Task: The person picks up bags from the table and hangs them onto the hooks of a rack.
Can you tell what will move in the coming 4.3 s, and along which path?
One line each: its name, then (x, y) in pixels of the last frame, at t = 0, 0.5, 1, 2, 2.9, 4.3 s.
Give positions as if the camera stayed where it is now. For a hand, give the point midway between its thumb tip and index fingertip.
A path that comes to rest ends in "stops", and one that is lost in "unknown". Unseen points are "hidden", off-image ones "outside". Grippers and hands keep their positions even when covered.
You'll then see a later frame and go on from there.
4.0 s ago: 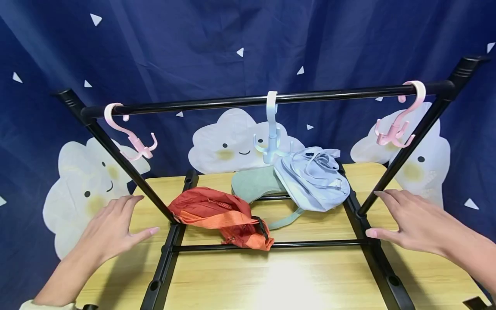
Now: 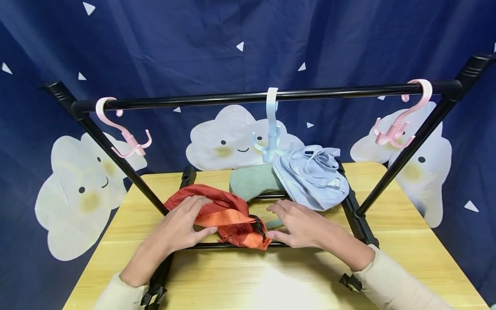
orange waist bag: (217, 212) (217, 212) (217, 212) (217, 206) (215, 205) (213, 202)
left hand: (212, 216) (219, 220) (224, 223) (232, 225) (228, 221) (212, 210)
right hand: (266, 222) (262, 224) (259, 225) (254, 230) (250, 215) (240, 202)

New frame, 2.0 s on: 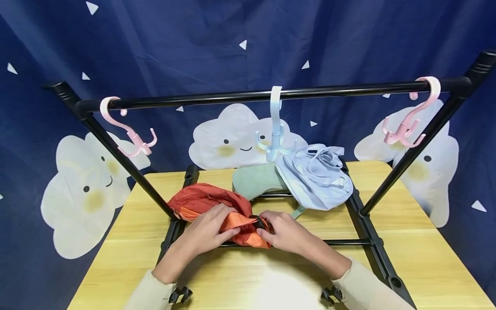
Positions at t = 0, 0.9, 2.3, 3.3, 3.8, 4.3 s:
orange waist bag: (220, 206) (219, 204) (217, 202) (214, 208) (215, 227) (208, 230)
left hand: (235, 224) (231, 220) (216, 209) (196, 207) (185, 201) (173, 191)
right hand: (257, 229) (254, 215) (243, 201) (233, 190) (226, 183) (216, 176)

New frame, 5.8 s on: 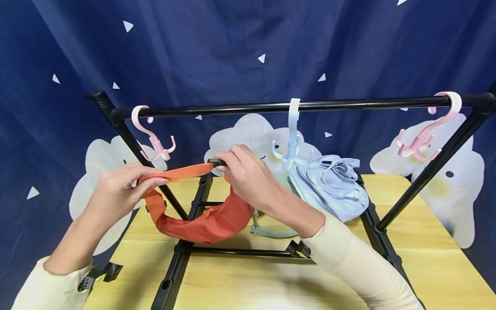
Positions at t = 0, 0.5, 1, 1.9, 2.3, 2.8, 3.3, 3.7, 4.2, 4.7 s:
orange waist bag: (209, 226) (202, 220) (196, 217) (187, 210) (187, 209) (190, 211) (191, 214) (191, 216) (191, 219) (191, 222)
left hand: (160, 183) (150, 170) (141, 157) (129, 142) (130, 141) (133, 147) (137, 153) (139, 154) (141, 157) (141, 159)
right hand: (215, 162) (210, 154) (206, 148) (194, 137) (193, 135) (194, 138) (194, 143) (196, 147) (197, 152) (196, 154)

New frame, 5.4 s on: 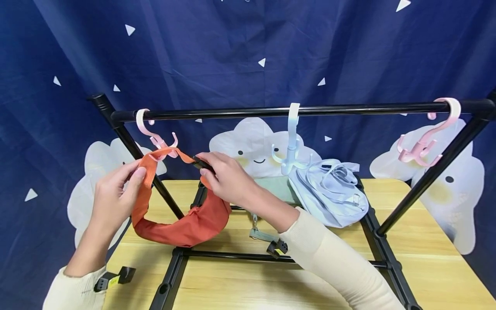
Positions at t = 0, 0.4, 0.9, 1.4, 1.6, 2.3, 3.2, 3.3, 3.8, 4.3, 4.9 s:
left hand: (140, 166) (137, 169) (136, 172) (139, 177) (139, 178) (136, 177) (134, 175) (137, 177) (155, 183) (174, 190) (204, 199)
right hand: (195, 163) (193, 166) (195, 170) (205, 170) (208, 170) (225, 172) (247, 182) (249, 184) (259, 194) (268, 201) (278, 212)

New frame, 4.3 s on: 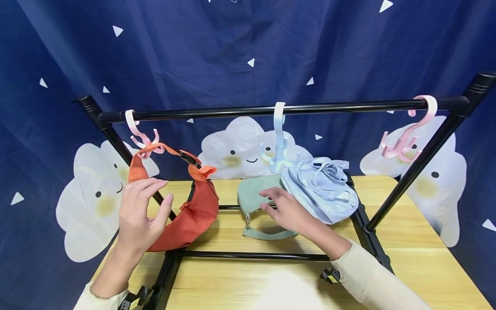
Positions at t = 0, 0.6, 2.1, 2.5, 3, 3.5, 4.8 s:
left hand: (164, 190) (194, 199) (257, 221) (265, 225) (269, 229) (271, 236) (260, 240)
right hand: (259, 200) (270, 210) (280, 227) (281, 229) (282, 232) (285, 231) (286, 234)

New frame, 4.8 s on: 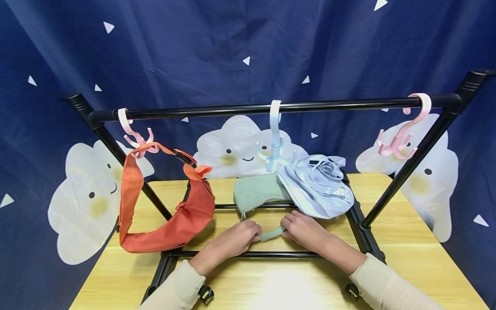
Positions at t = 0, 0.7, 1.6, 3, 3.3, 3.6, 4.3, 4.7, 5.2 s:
green shoulder bag: (260, 190) (260, 191) (261, 191) (265, 199) (266, 199) (266, 200) (270, 202) (280, 229) (282, 226)
left hand: (257, 239) (251, 229) (247, 216) (248, 195) (245, 188) (245, 182) (246, 174) (247, 170) (249, 169)
right hand: (282, 232) (281, 233) (281, 217) (287, 193) (289, 190) (289, 186) (297, 179) (299, 174) (306, 172)

